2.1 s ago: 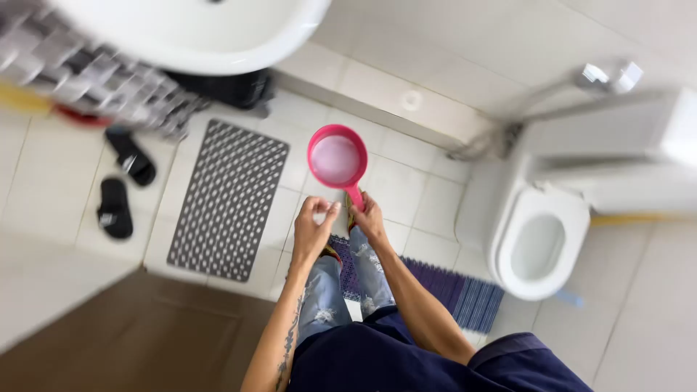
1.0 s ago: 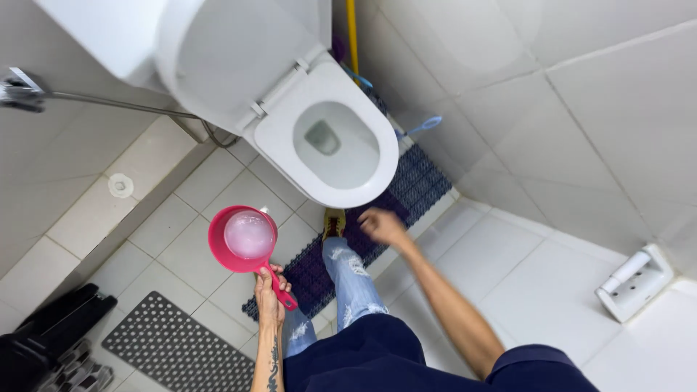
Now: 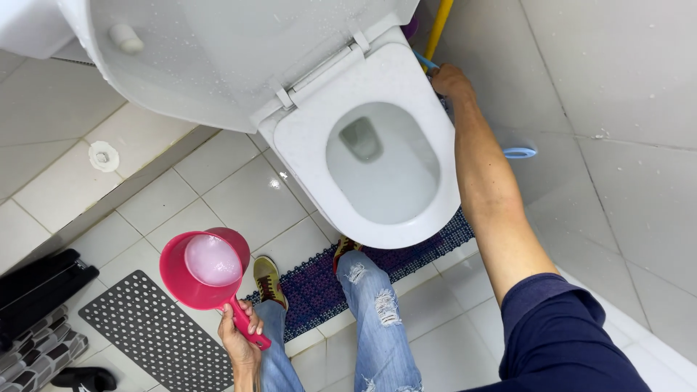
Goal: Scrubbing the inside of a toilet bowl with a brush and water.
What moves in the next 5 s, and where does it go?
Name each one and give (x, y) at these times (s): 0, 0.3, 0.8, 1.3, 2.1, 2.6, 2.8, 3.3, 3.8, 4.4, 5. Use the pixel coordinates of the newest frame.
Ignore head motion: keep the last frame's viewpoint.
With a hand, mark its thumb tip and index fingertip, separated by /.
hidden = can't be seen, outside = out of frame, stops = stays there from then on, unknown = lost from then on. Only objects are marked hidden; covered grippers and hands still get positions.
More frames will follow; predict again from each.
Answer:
pink plastic water dipper: (206, 271) (197, 281) (177, 306) (135, 314) (138, 209) (120, 151) (129, 150) (124, 140) stops
blue toilet brush with round blue-white head: (420, 59) (419, 38) (460, 101) (517, 168) (250, 285) (158, 258) (139, 232) (109, 183) (118, 177) (126, 244) (368, 219)
left hand: (224, 305)/(244, 305) (217, 311)/(237, 311) (203, 324)/(225, 324) (171, 327)/(191, 330) (182, 234)/(184, 241) (146, 175)/(146, 179) (144, 172)/(136, 174) (172, 365)/(159, 348) outside/(196, 383) outside/(206, 382) outside/(270, 377)
right hand: (434, 71)/(438, 78) (442, 52)/(454, 56) (505, 112)/(513, 120) (605, 220)/(583, 214) (303, 380)/(296, 379) (201, 332)/(207, 313) (200, 291)/(198, 278) (166, 195)/(158, 176) (162, 182)/(166, 180) (197, 288)/(211, 259) (397, 247)/(394, 228)

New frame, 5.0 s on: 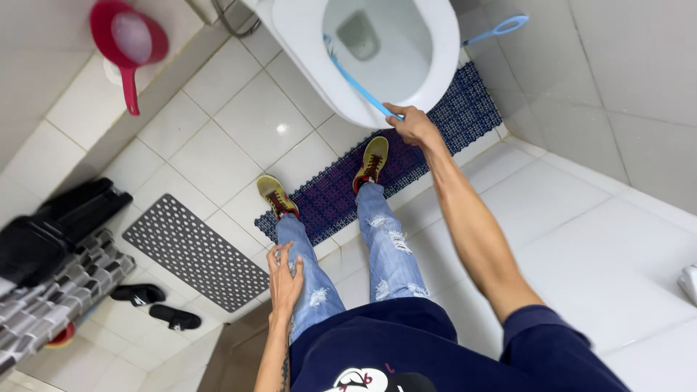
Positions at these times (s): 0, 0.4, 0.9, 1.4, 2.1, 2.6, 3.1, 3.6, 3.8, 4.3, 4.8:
blue toilet brush with round blue-white head: (362, 89) (360, 71) (367, 76) (401, 27) (429, 61) (424, 56) (364, 90) (353, 59) (393, 102) (384, 23) (394, 29)
left hand: (298, 255)/(288, 240) (294, 266)/(290, 255) (324, 250)/(320, 241) (319, 266)/(284, 231) (302, 245)/(263, 220) (312, 251)/(276, 230) (362, 117)/(363, 117) (370, 84)/(378, 91) (417, 120)/(425, 120) (394, 47)/(399, 55) (393, 65)/(396, 57)
right hand: (392, 120)/(388, 106) (388, 99)/(382, 87) (393, 103)/(385, 88) (435, 57)/(424, 42) (473, 79)/(459, 62) (475, 68)/(454, 54) (381, 117)/(385, 105) (381, 96)/(373, 77) (426, 134)/(412, 113) (400, 62)/(395, 41) (397, 81)/(395, 55)

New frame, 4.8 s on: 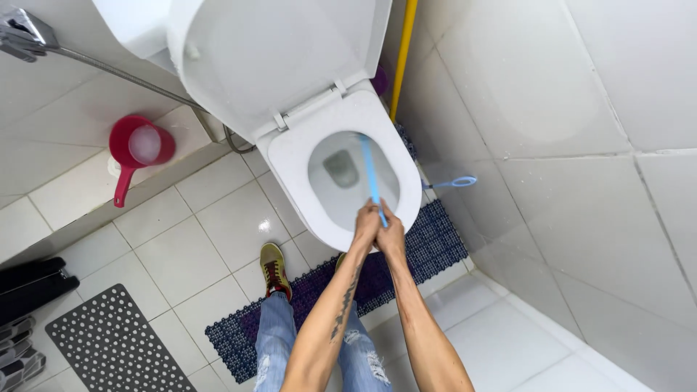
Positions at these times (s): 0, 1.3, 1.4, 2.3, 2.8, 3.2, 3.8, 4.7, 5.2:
blue toilet brush with round blue-white head: (372, 177) (277, 238) (215, 241) (122, 185) (281, 243) (330, 212) (356, 230) (384, 170) (404, 209)
left hand: (370, 204)/(373, 197) (294, 300)/(287, 276) (240, 288)/(228, 267) (123, 202)/(135, 197) (295, 291)/(294, 275) (341, 233)/(331, 222) (375, 247)/(367, 238) (390, 191)/(380, 174) (423, 226)/(427, 222)
right hand: (371, 219)/(371, 198) (282, 325)/(298, 287) (230, 310)/(240, 270) (221, 285)/(218, 282) (299, 299)/(301, 276) (349, 234)/(342, 227) (378, 246)/(372, 242) (395, 193)/(391, 185) (433, 254)/(428, 227)

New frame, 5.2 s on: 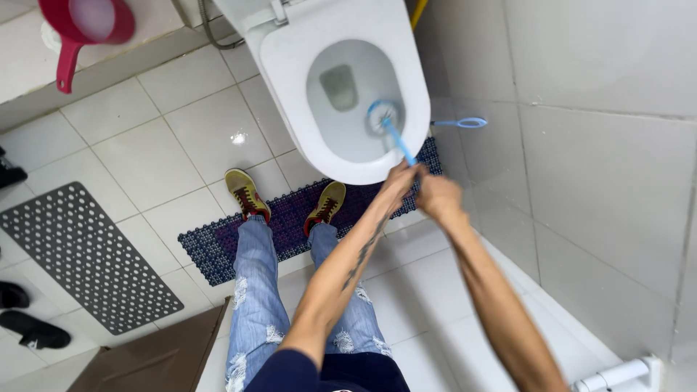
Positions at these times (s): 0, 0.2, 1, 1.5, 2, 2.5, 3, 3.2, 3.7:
blue toilet brush with round blue-white head: (401, 144) (404, 125) (344, 106) (372, 152) (354, 103) (354, 105) (366, 93) (390, 116) (392, 133)
left hand: (417, 165)/(420, 161) (424, 148)/(425, 145) (355, 135)/(354, 124) (393, 168)/(406, 167) (364, 146)/(352, 124) (380, 140)/(367, 124) (375, 130)/(371, 114) (399, 145)/(401, 146) (397, 156)/(405, 161)
right hand: (423, 196)/(422, 168) (420, 182)/(429, 149) (361, 136)/(361, 117) (405, 191)/(399, 168) (359, 147)/(363, 128) (373, 150)/(371, 130) (373, 139)/(380, 118) (392, 157)/(398, 143) (396, 179)/(403, 159)

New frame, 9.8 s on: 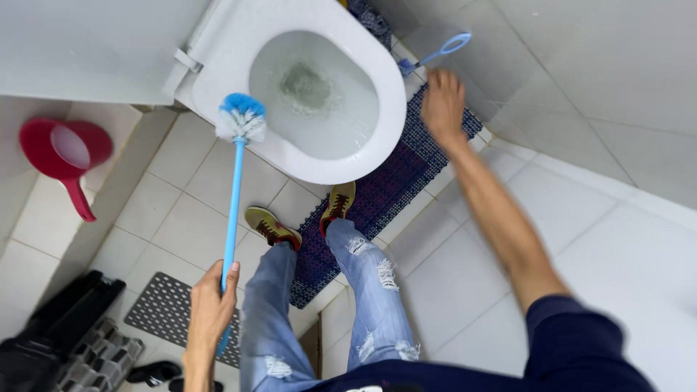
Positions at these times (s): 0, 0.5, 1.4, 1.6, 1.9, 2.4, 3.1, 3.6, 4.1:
blue toilet brush with round blue-white head: (233, 216) (215, 229) outside hidden hidden hidden hidden hidden hidden
pale blue scrub brush with flat head: (433, 56) (447, 85) (419, 226) (428, 226) (433, 232) (416, 235) (65, 220) (44, 189) (181, 237)
left hand: (234, 261)/(231, 272) (219, 283)/(217, 288) (237, 22)/(252, 5) unknown
right hand: (427, 92)/(428, 73) (463, 95)/(464, 82) (418, 261)/(412, 257) (425, 267)/(418, 262) (430, 276)/(423, 270) (424, 277)/(417, 271) (158, 246)/(149, 221) (111, 195)/(103, 177) (230, 289)/(239, 265)

